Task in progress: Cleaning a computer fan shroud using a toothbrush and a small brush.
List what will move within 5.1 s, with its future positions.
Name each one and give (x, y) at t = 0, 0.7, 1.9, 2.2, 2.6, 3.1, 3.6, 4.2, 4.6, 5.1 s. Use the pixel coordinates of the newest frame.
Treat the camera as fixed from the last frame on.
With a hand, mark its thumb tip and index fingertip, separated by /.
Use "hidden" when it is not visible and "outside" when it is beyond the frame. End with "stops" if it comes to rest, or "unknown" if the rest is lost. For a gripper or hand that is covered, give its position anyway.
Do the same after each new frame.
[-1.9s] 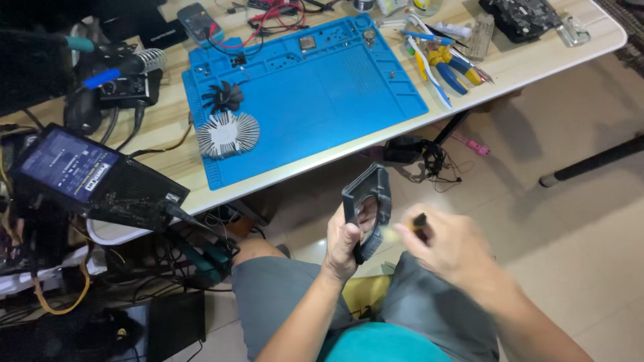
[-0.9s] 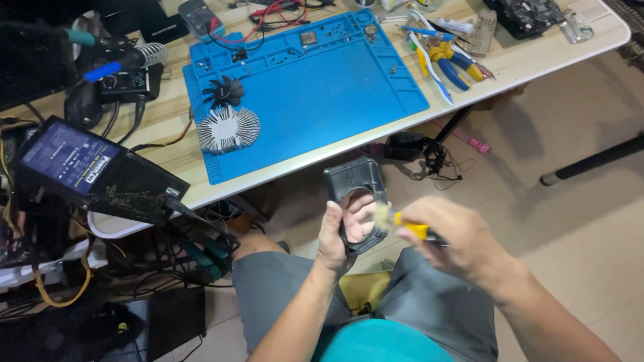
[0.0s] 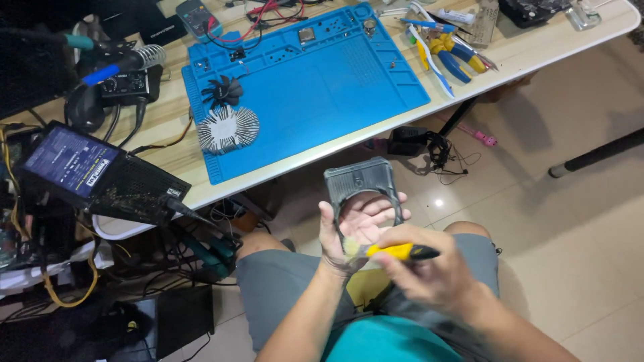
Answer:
black plastic fan shroud: (363, 205) (380, 209) (387, 213) (388, 213) (375, 229) (377, 233) (379, 242) (375, 226) (387, 220) (368, 217)
small yellow-handled paintbrush: (392, 251) (379, 250) (374, 250) (374, 251) (401, 215) (384, 223) (384, 216) (446, 211) (412, 241) (435, 252)
left hand: (322, 205)/(381, 190) (343, 193)/(396, 195) (357, 200)/(405, 210) (351, 201)/(393, 213) (341, 204)/(391, 210) (347, 207)/(395, 216) (359, 212)/(400, 227) (377, 235)/(371, 211) (396, 250)/(375, 207) (379, 239)/(360, 200)
right hand: (380, 258)/(379, 248) (366, 256)/(362, 254) (366, 261)/(367, 254) (356, 263)/(348, 252) (392, 230)/(384, 212) (374, 230)/(370, 218) (370, 225)/(367, 213) (437, 221)/(433, 209) (409, 265)/(400, 244) (434, 270)/(423, 245)

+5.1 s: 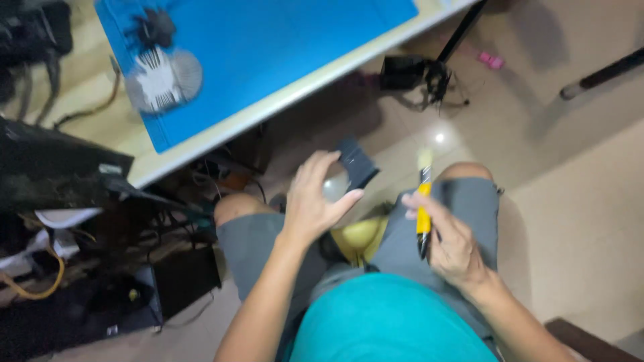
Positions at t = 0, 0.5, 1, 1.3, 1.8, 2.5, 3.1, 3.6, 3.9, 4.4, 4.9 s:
black plastic fan shroud: (348, 171) (328, 200) (328, 192) (326, 189) (326, 176) (334, 179) (307, 167) (294, 168) (294, 167) (307, 170) (314, 172)
small yellow-handled paintbrush: (424, 204) (428, 185) outside outside stops
white and blue toothbrush: outside outside outside outside (384, 33) (323, 211) (325, 235) (342, 238) (377, 204) (373, 208) (359, 214)
left hand: (362, 194)/(337, 152) (321, 203)/(326, 181) (320, 202)/(326, 178) (307, 199)/(324, 182) (278, 163)/(341, 145) (289, 172)/(357, 153) (256, 166)/(323, 137) (242, 175)/(309, 136) (241, 172)/(312, 135) (257, 169)/(329, 144) (261, 161)/(342, 148)
right hand: (422, 224)/(411, 197) (427, 203)/(435, 175) outside outside (445, 92)/(432, 88) (358, 240)/(331, 199) (377, 254)/(349, 226) (404, 258)/(371, 230) (449, 217)/(410, 195) (443, 206)/(403, 196) (435, 199)/(390, 198)

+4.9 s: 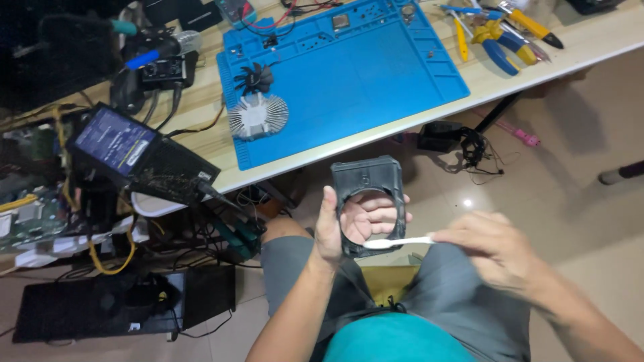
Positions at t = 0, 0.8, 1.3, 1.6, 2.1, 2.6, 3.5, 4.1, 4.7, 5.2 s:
black plastic fan shroud: (369, 206) (368, 204) (370, 211) (371, 209) (371, 212) (374, 216) (381, 220) (384, 220) (384, 224) (386, 232)
white and blue toothbrush: (420, 240) (433, 234) (412, 230) (415, 224) (417, 241) (426, 236) (448, 221) (435, 245) (453, 225) (418, 218)
left hand: (328, 189)/(395, 190) (336, 190)/(379, 187) (344, 199)/(381, 198) (344, 197)/(387, 199) (346, 202)/(386, 200) (351, 203)/(387, 204) (365, 204)/(382, 188) (369, 203)/(388, 196) (354, 203)/(401, 200) (352, 213)/(400, 202)
right hand: (475, 249)/(434, 240) (480, 249)/(447, 233) (435, 258)/(422, 234) (438, 248)/(425, 230) (437, 275)/(427, 249) (456, 272)/(438, 241) (481, 248)/(460, 225) (465, 267)/(445, 249) (478, 256)/(468, 232) (435, 259)/(429, 226)

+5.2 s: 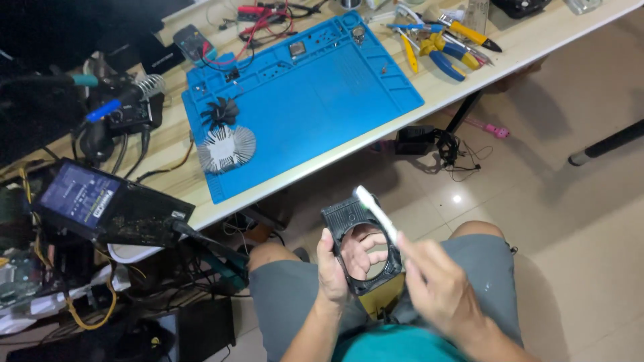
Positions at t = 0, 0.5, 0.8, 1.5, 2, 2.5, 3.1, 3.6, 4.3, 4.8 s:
black plastic fan shroud: (362, 244) (364, 244) (363, 245) (377, 257) (375, 259) (379, 263) (379, 265) (379, 271) (379, 267) (382, 271)
white and blue toothbrush: (388, 227) (381, 235) (375, 242) (428, 230) (428, 222) (415, 225) (421, 216) (420, 221) (425, 223) (417, 242)
left hand: (326, 230)/(372, 213) (330, 227)/(382, 216) (329, 227)/(385, 219) (347, 235)/(399, 243) (347, 227)/(403, 238) (352, 224)/(409, 241) (357, 225)/(408, 265) (360, 229)/(412, 277) (361, 229)/(404, 273) (367, 231)/(403, 265)
right hand: (410, 265)/(400, 233) (409, 267)/(391, 242) (408, 276)/(386, 247) (477, 260)/(445, 237) (485, 234)/(443, 219) (450, 224)/(425, 216) (451, 215)/(432, 208) (448, 221)/(433, 213) (450, 222)/(437, 217) (405, 249)/(406, 246)

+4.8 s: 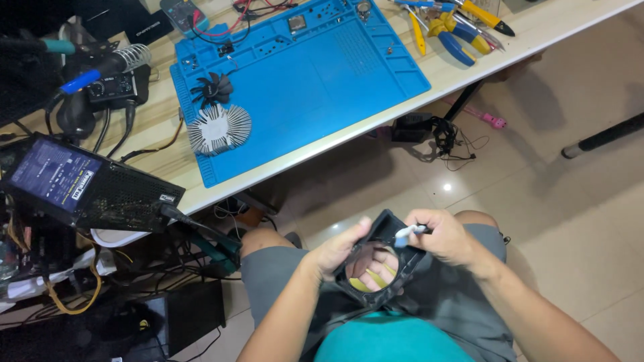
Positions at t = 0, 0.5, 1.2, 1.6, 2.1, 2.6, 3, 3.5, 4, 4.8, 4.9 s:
black plastic fan shroud: (379, 260) (352, 227) (337, 224) (333, 230) (335, 230) (332, 224) (337, 228) (337, 225) (337, 225) (352, 231) (349, 233)
white and blue toothbrush: (415, 231) (404, 215) (391, 255) (380, 250) (371, 234) (386, 237) (391, 247) (383, 238) (389, 242) (395, 240) (410, 253)
left hand: (366, 220)/(401, 254) (292, 240)/(330, 189) (298, 248)/(324, 178) (303, 257)/(312, 188) (298, 250)/(316, 191) (282, 221)/(320, 178) (295, 218)/(329, 181) (287, 207)/(333, 183) (278, 208)/(336, 178) (322, 208)/(352, 198) (318, 207)/(355, 199)
right hand: (403, 238)/(404, 235) (382, 234)/(389, 240) (409, 275)/(400, 247) (405, 274)/(391, 252) (391, 259)/(379, 236) (409, 259)/(398, 238) (416, 274)/(402, 252) (404, 263)/(393, 241) (409, 269)/(401, 246) (424, 270)/(407, 240) (441, 283)/(422, 253)

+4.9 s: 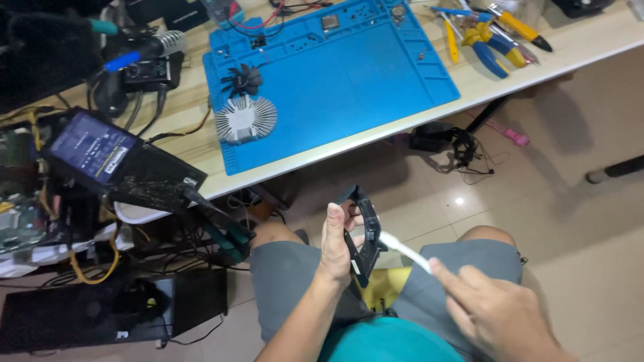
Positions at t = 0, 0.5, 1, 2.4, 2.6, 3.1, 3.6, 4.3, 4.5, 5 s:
black plastic fan shroud: (361, 235) (364, 232) (361, 233) (350, 221) (343, 220) (352, 217) (354, 218) (351, 220) (340, 217) (341, 212)
white and blue toothbrush: (421, 261) (424, 257) (418, 245) (412, 254) (425, 258) (396, 282) (400, 288) (382, 280) (375, 280) (359, 268)
left hand: (333, 206)/(370, 202) (338, 205)/(372, 199) (344, 213)/(367, 190) (321, 219)/(348, 173) (283, 203)/(349, 169) (282, 208)/(359, 166) (285, 208)/(362, 168) (281, 208)/(355, 167) (267, 210)/(338, 163) (262, 211)/(339, 159)
right hand: (450, 295)/(433, 262) (454, 289)/(438, 258) (452, 281)/(431, 246) (438, 281)/(424, 259) (450, 283)/(439, 266) (419, 307)/(407, 283) (435, 319)/(413, 290) (410, 312)/(396, 289) (406, 313)/(389, 289) (391, 304)/(373, 279)

